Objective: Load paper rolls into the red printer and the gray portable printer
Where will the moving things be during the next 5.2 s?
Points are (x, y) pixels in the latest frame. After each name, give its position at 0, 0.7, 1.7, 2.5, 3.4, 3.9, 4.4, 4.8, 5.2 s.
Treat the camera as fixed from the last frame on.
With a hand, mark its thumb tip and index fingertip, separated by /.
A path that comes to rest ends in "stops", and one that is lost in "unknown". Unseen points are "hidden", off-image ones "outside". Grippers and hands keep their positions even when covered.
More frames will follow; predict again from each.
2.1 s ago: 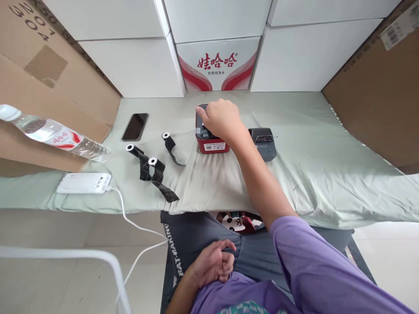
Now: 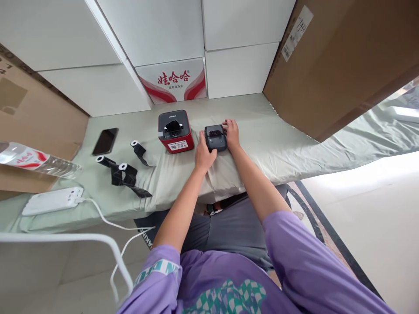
gray portable printer: (215, 138) (215, 134) (215, 139) (205, 123) stops
paper roll with black strip: (138, 149) (138, 149) (138, 149) (138, 149) (128, 131) (171, 108) (211, 124) (214, 126) (212, 128)
thin roll of scuffed black paper: hidden hidden (217, 128) hidden (119, 156) stops
left hand: (213, 152)/(203, 131) (210, 128)/(217, 125) (212, 131)/(217, 126) unknown
right hand: (228, 117)/(225, 123) (228, 117)/(225, 123) (227, 121)/(224, 124) (228, 118)/(224, 123) (226, 119)/(224, 124) (224, 121)/(223, 123) (221, 120)/(215, 124) (223, 120)/(220, 123) (221, 121)/(219, 125)

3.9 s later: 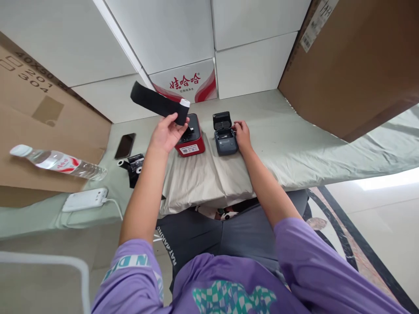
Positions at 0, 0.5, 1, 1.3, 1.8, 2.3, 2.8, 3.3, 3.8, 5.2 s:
paper roll with black strip: (181, 113) (221, 126) (224, 129) (222, 131) (223, 131) (225, 129) (223, 126) (220, 130) (219, 130) (226, 130)
left hand: (177, 113)/(177, 113) (218, 118)/(216, 126) (222, 125)/(220, 128) (225, 128)/(224, 126) (225, 132)/(226, 128) (225, 132)/(225, 126) (220, 134)/(222, 125) (221, 134)/(221, 126) (221, 134)/(219, 124) (228, 131)/(223, 122)
right hand: (235, 122)/(234, 124) (232, 122)/(226, 125) (234, 122)/(231, 125) (232, 123)/(230, 127) (238, 120)/(234, 124) (240, 118)/(238, 118) (251, 116)/(252, 104) (228, 126)/(227, 119) (226, 125)/(227, 122) (228, 128)/(230, 119)

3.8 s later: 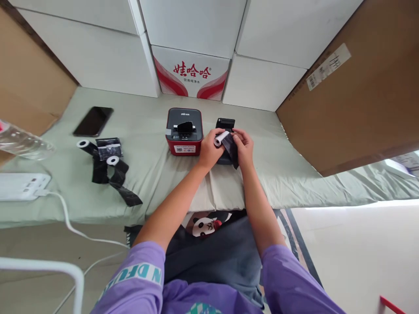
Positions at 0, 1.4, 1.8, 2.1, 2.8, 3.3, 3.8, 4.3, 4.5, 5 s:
gray portable printer: (225, 140) (225, 140) (225, 140) (225, 140) (225, 140) (225, 140) (225, 140) (225, 140) (225, 140) (227, 152)
paper roll with black strip: (223, 138) (230, 140) (232, 140) (232, 143) (231, 135) (227, 135) (226, 136) (226, 135) (227, 138) hidden
left hand: (223, 142)/(225, 132) (233, 142)/(228, 131) (234, 143)/(227, 131) (235, 142)/(229, 132) (235, 142)/(232, 133) (230, 139)/(227, 133) (220, 143)/(224, 135) (224, 140)/(226, 141) (223, 134)/(222, 130) (220, 142)/(220, 134)
right hand: (233, 136)/(232, 131) (235, 139)/(236, 130) (233, 143)/(234, 129) (239, 143)/(232, 131) (246, 138)/(235, 130) (232, 139)/(233, 133) (230, 139)/(232, 135) (232, 138)/(229, 136) (239, 134)/(238, 123) (231, 138)/(232, 131)

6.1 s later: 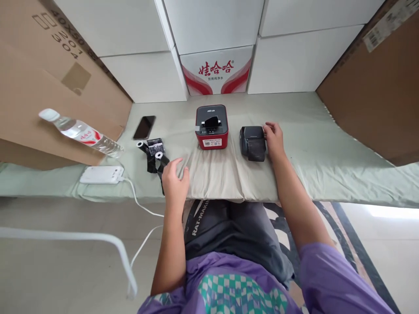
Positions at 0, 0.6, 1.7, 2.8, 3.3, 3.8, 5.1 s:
white paper roll with gray strip: hidden hidden hidden (206, 110) (175, 137) stops
paper roll with wide black strip: (143, 147) (143, 147) (143, 147) hidden hidden hidden (180, 93)
left hand: (188, 164)/(187, 155) (198, 130)/(202, 128) (197, 136)/(203, 131) (199, 116)/(202, 110) (176, 138)/(174, 132) unknown

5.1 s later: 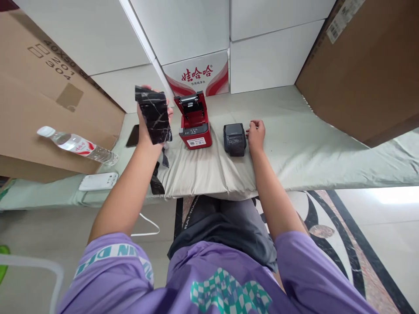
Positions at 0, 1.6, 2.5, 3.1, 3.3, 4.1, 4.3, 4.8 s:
paper roll with wide black strip: (151, 103) (193, 123) hidden hidden hidden hidden hidden hidden
left hand: (150, 94)/(155, 89) (194, 112)/(195, 123) (196, 111)/(193, 124) (206, 136)/(213, 124) (220, 150)/(228, 143) (220, 147)/(225, 146) (219, 145)/(222, 146) (218, 145)/(224, 142)

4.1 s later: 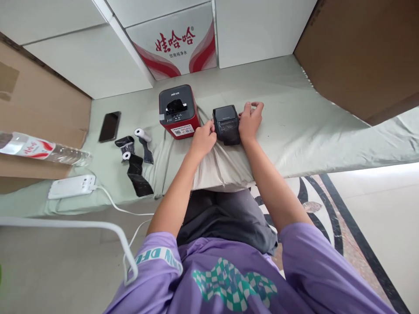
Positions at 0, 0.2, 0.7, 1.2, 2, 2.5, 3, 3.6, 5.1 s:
paper roll with black strip: hidden hidden hidden (226, 112) (220, 96) (98, 111) (134, 121) stops
thin roll of scuffed black paper: (124, 142) (124, 142) (124, 142) (124, 142) (124, 142) (124, 142) (121, 140) (117, 138) (221, 116)
left hand: (211, 135)/(217, 133) (209, 133)/(213, 134) (208, 133)/(215, 129) (217, 109)/(226, 104) (216, 108)/(221, 94) (109, 115)/(101, 104) (139, 125)/(134, 119) (130, 141)/(116, 135) (212, 112)/(222, 105)

